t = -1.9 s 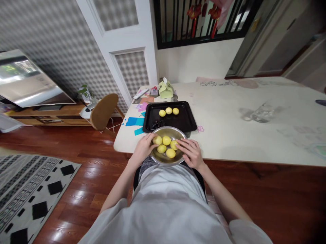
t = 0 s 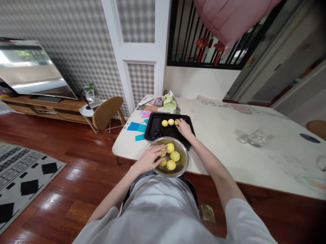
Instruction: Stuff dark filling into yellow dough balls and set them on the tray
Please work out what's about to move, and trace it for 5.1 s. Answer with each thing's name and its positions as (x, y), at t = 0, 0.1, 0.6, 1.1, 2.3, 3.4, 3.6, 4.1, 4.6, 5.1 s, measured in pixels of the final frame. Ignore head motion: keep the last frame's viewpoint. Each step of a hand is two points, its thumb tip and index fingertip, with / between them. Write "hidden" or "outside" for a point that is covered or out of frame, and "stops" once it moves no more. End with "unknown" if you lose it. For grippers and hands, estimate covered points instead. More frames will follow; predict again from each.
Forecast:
yellow ball: (177, 122) (176, 122) (176, 123) (177, 137) (168, 156) stops
yellow ball: (165, 123) (165, 123) (165, 123) (165, 123) (165, 123) (165, 123) (165, 123) (164, 122) (157, 151) (156, 155)
left hand: (164, 159)/(170, 152) (164, 159)/(170, 152) (163, 156)/(168, 153) (162, 155)/(168, 152) (163, 160)/(172, 156) (162, 133)/(165, 124) (164, 127)/(167, 121) (164, 126)/(166, 120) (157, 156)/(159, 148) (156, 160)/(159, 153)
right hand: (177, 126)/(175, 121) (177, 126)/(175, 122) (178, 127)/(175, 123) (179, 142)/(175, 134) (170, 158)/(166, 153) (183, 160)/(176, 149) stops

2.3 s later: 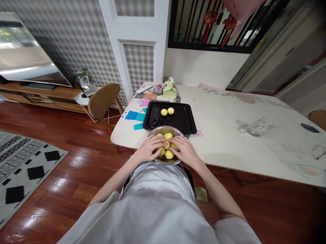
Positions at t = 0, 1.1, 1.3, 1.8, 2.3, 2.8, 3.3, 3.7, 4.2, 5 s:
yellow ball: (164, 113) (164, 113) (164, 112) (164, 111) (156, 140) (156, 144) stops
left hand: (162, 149)/(171, 145) (161, 122)/(165, 113) (164, 116)/(167, 110) (164, 115)/(166, 109) (156, 145)/(158, 138) (155, 149)/(158, 143) (155, 147)/(157, 144) (161, 147)/(164, 137) (163, 148)/(167, 137) (162, 147)/(167, 138)
right hand: (169, 147)/(166, 142) (182, 149)/(176, 138) (182, 149)/(176, 138) (181, 150)/(175, 138) (181, 150)/(175, 138) (181, 150)/(175, 139) (181, 149)/(175, 138) (182, 149)/(176, 139) (176, 120)/(174, 111) (172, 117)/(167, 113)

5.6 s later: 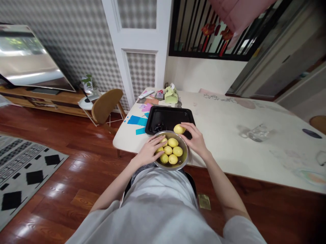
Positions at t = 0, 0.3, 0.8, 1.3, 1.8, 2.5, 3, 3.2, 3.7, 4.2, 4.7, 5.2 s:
yellow ball: (179, 129) (174, 145) stops
small bunch of dark oblong pieces: hidden hidden hidden hidden (153, 127) (154, 127) (159, 135) (162, 141) (162, 144) stops
left hand: (164, 152)/(169, 142) (164, 152)/(168, 142) (164, 152)/(169, 142) (164, 152)/(169, 142) (154, 127)/(155, 123) (156, 128)/(158, 126) (161, 137)/(163, 133) (164, 145)/(166, 139) (163, 147)/(164, 141) (164, 146)/(165, 144) (165, 147)/(168, 145) (163, 147)/(166, 142)
right hand: (180, 134)/(179, 126) (175, 150)/(173, 141) (172, 148)/(172, 139) (182, 150)/(179, 143) (189, 149)/(184, 143) (191, 149)/(184, 143) (191, 149)/(184, 143) (191, 149)/(183, 143) (189, 151)/(182, 144) (188, 151)/(182, 144) (183, 156)/(180, 143) (185, 155)/(181, 143)

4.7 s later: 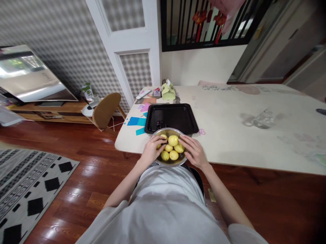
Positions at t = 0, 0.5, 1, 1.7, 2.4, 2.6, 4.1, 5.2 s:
small bunch of dark oblong pieces: hidden hidden (154, 128) (154, 128) (154, 129) (154, 129) (167, 152) (166, 153)
left hand: (165, 145)/(168, 142) (163, 145)/(166, 140) (148, 128)/(151, 126) (153, 132)/(156, 131) (156, 131)/(157, 132) (156, 130)/(157, 132) (167, 153)/(170, 151) (168, 156)/(166, 153)

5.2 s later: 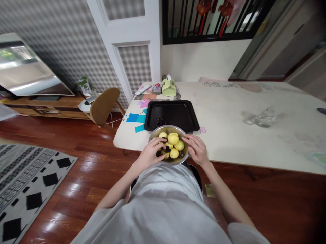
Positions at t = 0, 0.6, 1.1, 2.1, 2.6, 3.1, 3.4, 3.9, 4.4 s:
small bunch of dark oblong pieces: hidden (163, 123) (162, 124) (173, 124) (174, 125) (175, 120) (178, 128) (174, 149) (173, 148)
left hand: (168, 154)/(166, 151) (151, 145)/(158, 141) stops
right hand: (188, 147)/(182, 138) (172, 121)/(164, 121) (168, 125)/(162, 126) (172, 124)/(169, 124) (172, 128)/(171, 127) (173, 123)/(171, 121) (180, 131)/(178, 129) (176, 154)/(172, 152) (176, 151)/(173, 148)

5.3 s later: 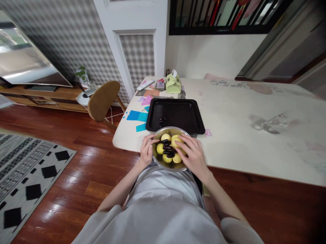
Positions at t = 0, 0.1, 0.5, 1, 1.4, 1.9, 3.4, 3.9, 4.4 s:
small bunch of dark oblong pieces: (161, 122) (161, 122) (161, 122) (162, 120) (161, 121) (162, 123) (164, 124) (170, 143) (172, 144)
left hand: (151, 146)/(159, 142) (150, 143)/(157, 139) (160, 121)/(162, 119) (160, 123)/(163, 121) (158, 122)/(161, 122) (161, 125)/(163, 125) (166, 126)/(165, 124) (169, 145)/(169, 142) (170, 144)/(171, 139)
right hand: (178, 149)/(173, 142) (185, 148)/(181, 141) (197, 145)/(193, 140) stops

